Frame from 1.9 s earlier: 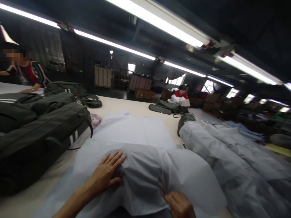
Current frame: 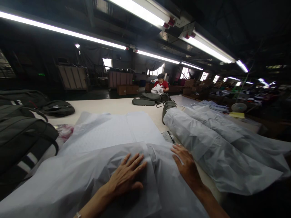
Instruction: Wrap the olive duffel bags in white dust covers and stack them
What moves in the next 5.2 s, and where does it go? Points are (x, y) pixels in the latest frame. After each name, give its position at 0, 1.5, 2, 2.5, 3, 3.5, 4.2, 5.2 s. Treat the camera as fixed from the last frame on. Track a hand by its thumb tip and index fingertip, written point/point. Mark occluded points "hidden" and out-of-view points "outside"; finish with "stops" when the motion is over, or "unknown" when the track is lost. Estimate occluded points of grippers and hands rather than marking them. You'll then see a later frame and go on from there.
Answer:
white dust cover sheet: (125, 182) (127, 184) (127, 183) (125, 186) (123, 194) (120, 205) (114, 210) (100, 217)
left hand: (142, 188)/(148, 163) (145, 183)/(149, 159) (145, 185)/(150, 165) (145, 185)/(151, 166) (147, 193)/(153, 168) (148, 192)/(152, 167) (147, 188)/(153, 167) (149, 193)/(153, 169)
right hand: (175, 155)/(172, 150) (148, 155)/(145, 150) (173, 148)/(176, 145) (184, 149)/(186, 146) (156, 167)/(153, 160) outside outside unknown

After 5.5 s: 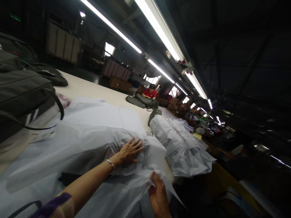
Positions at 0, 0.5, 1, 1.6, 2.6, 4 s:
white dust cover sheet: (105, 163) (112, 153) (115, 150) (110, 163) (104, 160) (111, 151)
left hand: (138, 163)/(144, 148) (135, 148)/(143, 141) (138, 143)/(140, 136) (96, 207)/(113, 182) (45, 181)/(49, 155) (103, 139)/(100, 144)
right hand: (153, 173)/(153, 172) (144, 143)/(145, 142) (142, 140)/(142, 140) (141, 141)/(143, 141) (142, 141)/(144, 140) (140, 142)/(146, 136)

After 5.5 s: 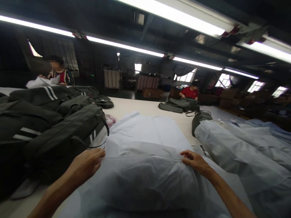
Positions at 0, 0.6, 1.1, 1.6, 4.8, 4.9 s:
white dust cover sheet: (143, 179) (139, 174) (153, 172) (161, 169) (179, 159) (174, 165)
left hand: (101, 160)/(104, 159) (173, 184)/(176, 175) (185, 180)/(188, 167) (184, 181)/(188, 166) (195, 177)/(193, 162) (195, 178)/(191, 164)
right hand: (183, 160)/(181, 155) (182, 160)/(179, 155) (232, 170)/(234, 163) (244, 186)/(241, 189) (219, 171)/(223, 175) (222, 175)/(227, 178)

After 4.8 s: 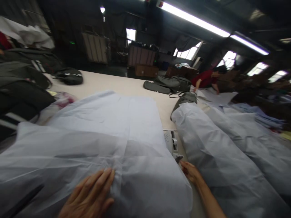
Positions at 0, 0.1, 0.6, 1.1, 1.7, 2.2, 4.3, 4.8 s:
white dust cover sheet: (98, 170) (85, 180) (74, 187) (77, 183) (72, 183) (44, 193) hidden hidden
left hand: (114, 198)/(118, 175) (115, 197)/(118, 174) (118, 193)/(120, 175) (117, 193)/(120, 176) (116, 187)/(119, 177) (67, 189)/(73, 173) unknown
right hand: (181, 163)/(184, 166) (182, 166)/(186, 169) (130, 166)/(134, 165) (115, 167)/(119, 154) (119, 144)/(123, 129) (105, 154)/(110, 142) (179, 148)/(181, 146) unknown

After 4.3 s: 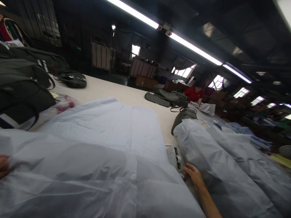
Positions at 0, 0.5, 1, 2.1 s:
white dust cover sheet: hidden hidden (45, 214) outside

